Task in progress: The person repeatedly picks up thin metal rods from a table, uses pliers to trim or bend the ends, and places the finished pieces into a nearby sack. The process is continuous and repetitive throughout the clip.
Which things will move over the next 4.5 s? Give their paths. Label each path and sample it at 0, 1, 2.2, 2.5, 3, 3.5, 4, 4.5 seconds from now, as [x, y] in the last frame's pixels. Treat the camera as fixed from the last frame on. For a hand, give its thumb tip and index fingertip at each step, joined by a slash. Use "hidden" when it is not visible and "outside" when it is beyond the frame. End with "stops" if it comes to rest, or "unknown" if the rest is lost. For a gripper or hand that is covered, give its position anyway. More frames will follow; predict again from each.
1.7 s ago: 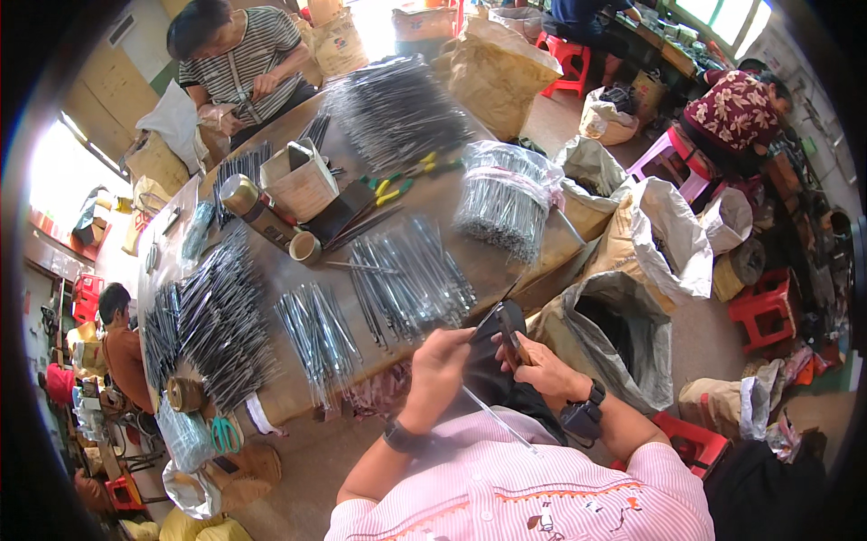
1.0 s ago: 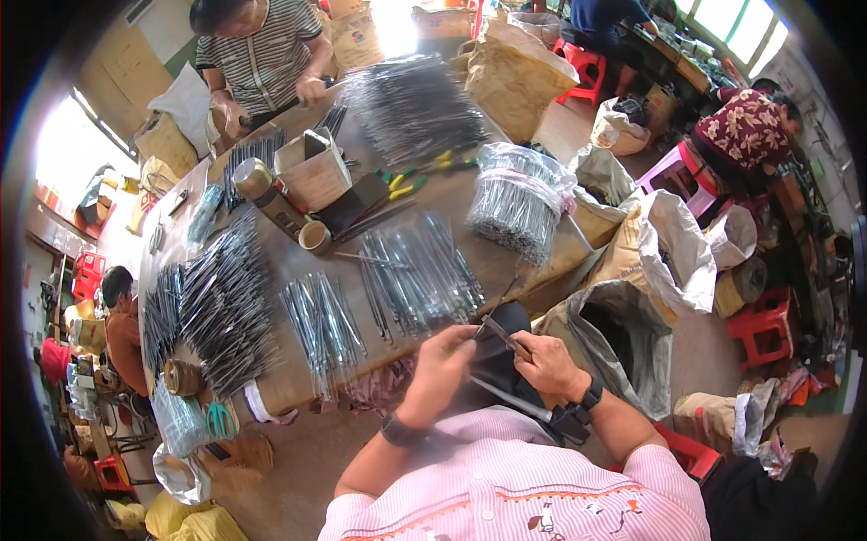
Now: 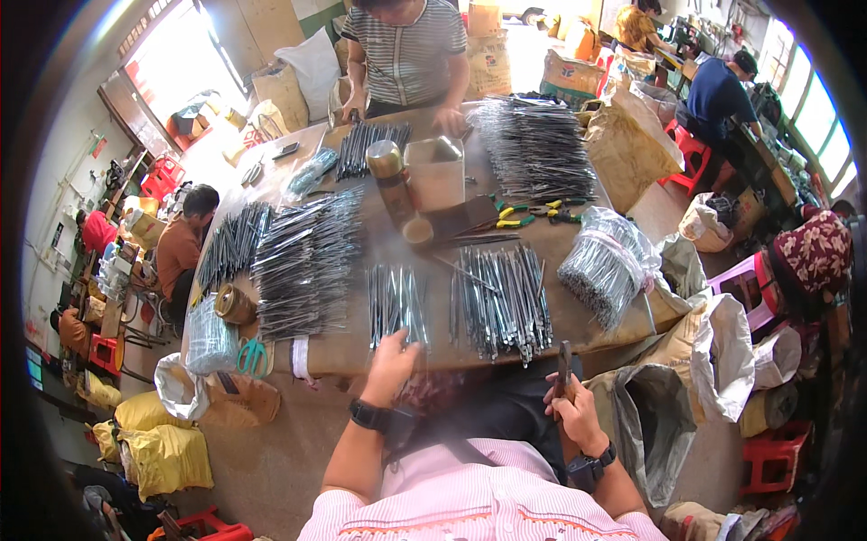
pliers with orange handles: [564, 373] [586, 376] [629, 345] [625, 339] [590, 351] [552, 355] [590, 343] [574, 358]
thin metal wire: hidden hidden [628, 321] [609, 339] [568, 362] [552, 348] [540, 369] [543, 378]
left hand: [414, 343]/[409, 328] [464, 325]/[462, 305] [453, 379]/[450, 364] [475, 388]/[471, 373] [509, 388]/[506, 377] [513, 381]/[511, 377] [512, 389]/[512, 382] [526, 413]/[538, 393]
right hand: [557, 400]/[550, 381] [572, 395]/[569, 386] [629, 326]/[626, 326] [615, 327]/[613, 329] [579, 354]/[580, 348] [531, 371]/[537, 367] [567, 348]/[568, 343] [554, 370]/[556, 368]

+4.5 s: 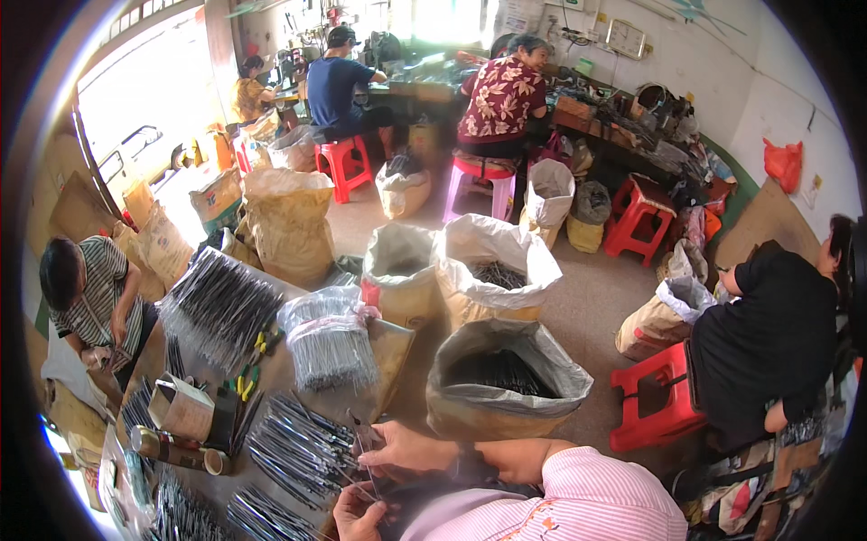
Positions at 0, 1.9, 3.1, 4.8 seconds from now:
pliers with orange handles: [363, 438] [394, 458] [386, 461] [388, 438]
flat metal rod: hidden [417, 471] [400, 462] hidden
thin metal wire: [363, 473] [367, 438] [351, 430] hidden
left hand: [385, 503]/[374, 484] [361, 479]/[355, 473] [359, 479]/[356, 472] [309, 495]/[293, 492]
right hand: [361, 462]/[363, 457] [420, 471]/[379, 448] [409, 461]/[392, 456] [410, 453]/[391, 450]

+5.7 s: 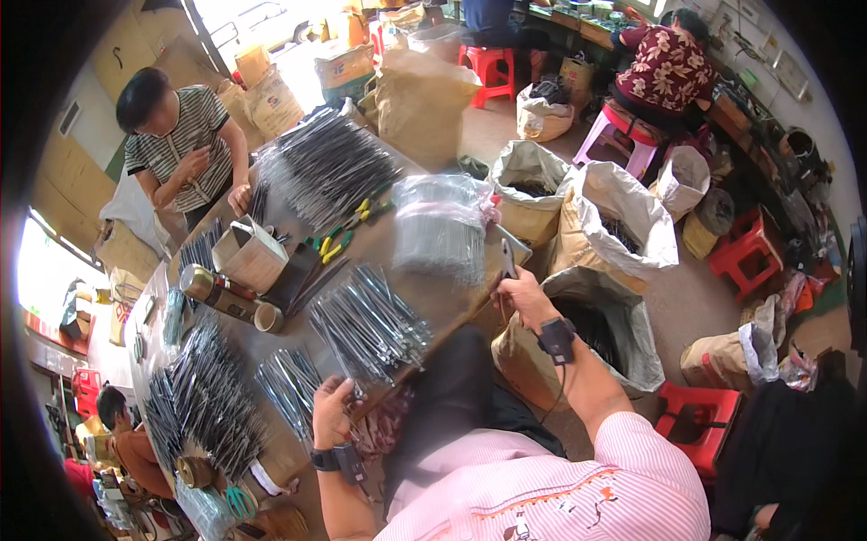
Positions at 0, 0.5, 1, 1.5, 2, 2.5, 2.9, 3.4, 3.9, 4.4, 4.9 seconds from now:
pliers with orange handles: [508, 265] [510, 254] [497, 263] [474, 308] [452, 346] [463, 332] [470, 325] [467, 330] [487, 342] [466, 362] [458, 363]
flat metal rod: [335, 352] [325, 350] [354, 345] [369, 351] [388, 355] [408, 360] [417, 366] [426, 364] [466, 384] [481, 387] [472, 377]
thin metal wire: hidden hidden [486, 264] [448, 348] [446, 341] [441, 365] [446, 370] [449, 362] [447, 343] [446, 338] [442, 333]
left hand: [348, 378]/[349, 376] [339, 384]/[339, 379] [368, 400]/[365, 384] [424, 393]/[417, 383] [426, 389]/[416, 383] [443, 402]/[439, 387] [444, 404]/[444, 392] [427, 376]/[442, 381] [437, 378]/[438, 366] [430, 377]/[431, 364] [424, 373]/[427, 363]
right hand: [502, 286]/[497, 276] [498, 272]/[497, 266] [487, 259]/[484, 262] [454, 326]/[457, 318] [431, 370]/[433, 358] [445, 348]/[445, 341] [451, 345]/[449, 340] [449, 352]/[449, 341] [488, 335]/[467, 340] [482, 394]/[459, 360] [481, 383]/[461, 367]

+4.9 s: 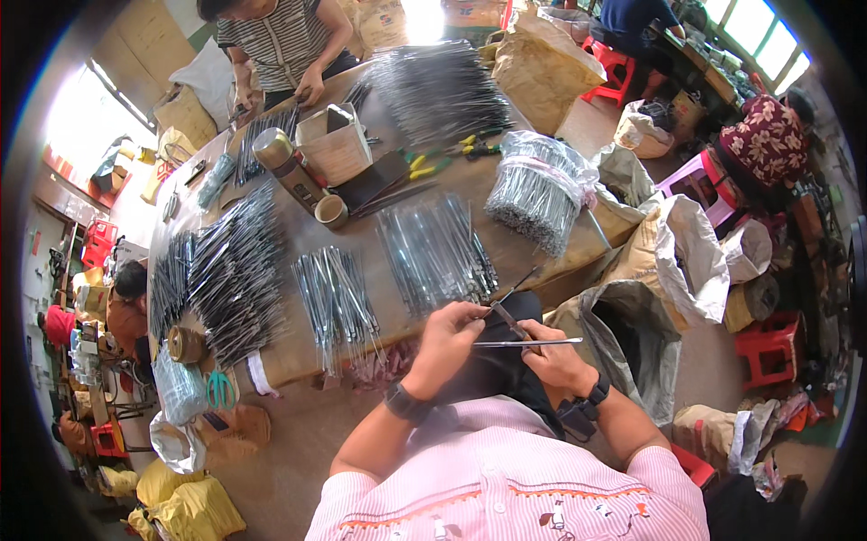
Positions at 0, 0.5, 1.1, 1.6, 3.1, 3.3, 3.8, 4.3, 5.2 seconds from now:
pliers with orange handles: [513, 325] [513, 323] [509, 309] [525, 312] [574, 286] [592, 270] [578, 247] stops
flat metal rod: [527, 342] [498, 290] [337, 296] hidden hidden hidden hidden hidden hidden
flat metal rod: hidden hidden hidden [388, 257] [402, 264] [409, 269] [413, 272] [433, 277] [424, 289]
left hand: [482, 321]/[488, 312] [457, 327]/[456, 311] [354, 323]/[346, 315] [399, 289]/[387, 287] [400, 311]/[409, 295] [408, 324]/[420, 307] [420, 333]/[427, 313] [438, 334]/[441, 316] [433, 349]/[433, 331]
right hand: [528, 351]/[515, 329] [516, 343]/[509, 322] [513, 344]/[497, 316] [525, 345]/[511, 319] [571, 305]/[560, 299] [589, 283]/[580, 269] [560, 257]/[567, 248] [553, 261]/[562, 251] [554, 260]/[563, 249]

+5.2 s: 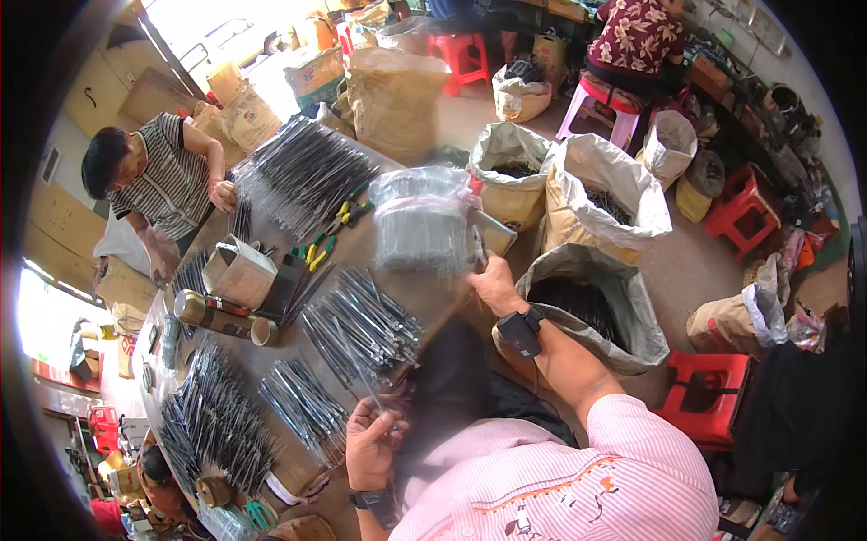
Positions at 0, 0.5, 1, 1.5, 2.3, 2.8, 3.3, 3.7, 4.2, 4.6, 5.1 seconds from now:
pliers with orange handles: [480, 254] [505, 242] [495, 235] [480, 278] [443, 326] [441, 306] [431, 320] [432, 330] [471, 334] [466, 363] [451, 364]
flat metal rod: [355, 368] [349, 379] [351, 376] [374, 365] [331, 362] [332, 367] [405, 376] [432, 375] [464, 372] [485, 387] [473, 376]
thin metal wire: hidden hidden [477, 235] [474, 305] [419, 368] [412, 365] [420, 352] [422, 363] [426, 331] [438, 335] [429, 326]
left hand: [387, 414]/[382, 398] [378, 416]/[375, 402] [382, 423]/[375, 412] [403, 409]/[398, 400] [412, 396]/[405, 389] [411, 400]/[403, 392] [431, 405]/[425, 387] [416, 379]/[417, 384] [422, 380]/[422, 370] stops
right hand: [467, 275]/[471, 260] [487, 259]/[493, 249] [478, 232]/[471, 235] [468, 295]/[464, 292] [419, 352]/[424, 344] [419, 337]/[418, 322] [421, 355]/[417, 344] [420, 359]/[418, 347] [477, 342]/[453, 344] [479, 392]/[462, 390] [473, 375]/[455, 363]

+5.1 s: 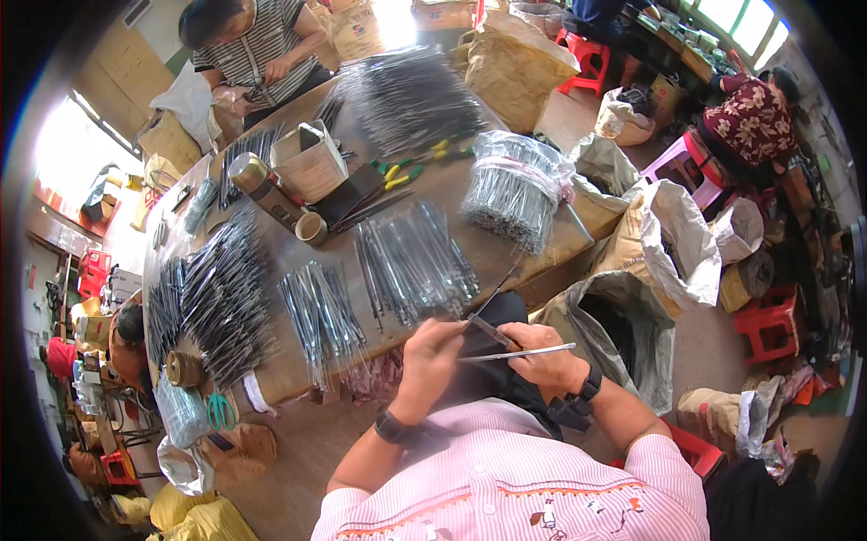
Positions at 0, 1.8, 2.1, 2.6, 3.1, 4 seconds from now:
pliers with orange handles: [494, 334] [509, 315] [528, 307] [575, 257] [570, 235] [532, 281]
flat metal rod: hidden hidden [365, 278] [354, 276] [371, 285] [443, 290]
left hand: [460, 337]/[467, 326] [376, 301]/[365, 296] [371, 300]/[372, 299] [358, 331]/[359, 316] [372, 338]/[373, 323] [466, 348]/[460, 337]
right hand: [511, 353]/[499, 335] [511, 346]/[497, 331] [525, 336]/[514, 324] [567, 268]/[562, 260] [555, 247]/[558, 240] [504, 300]/[508, 291]

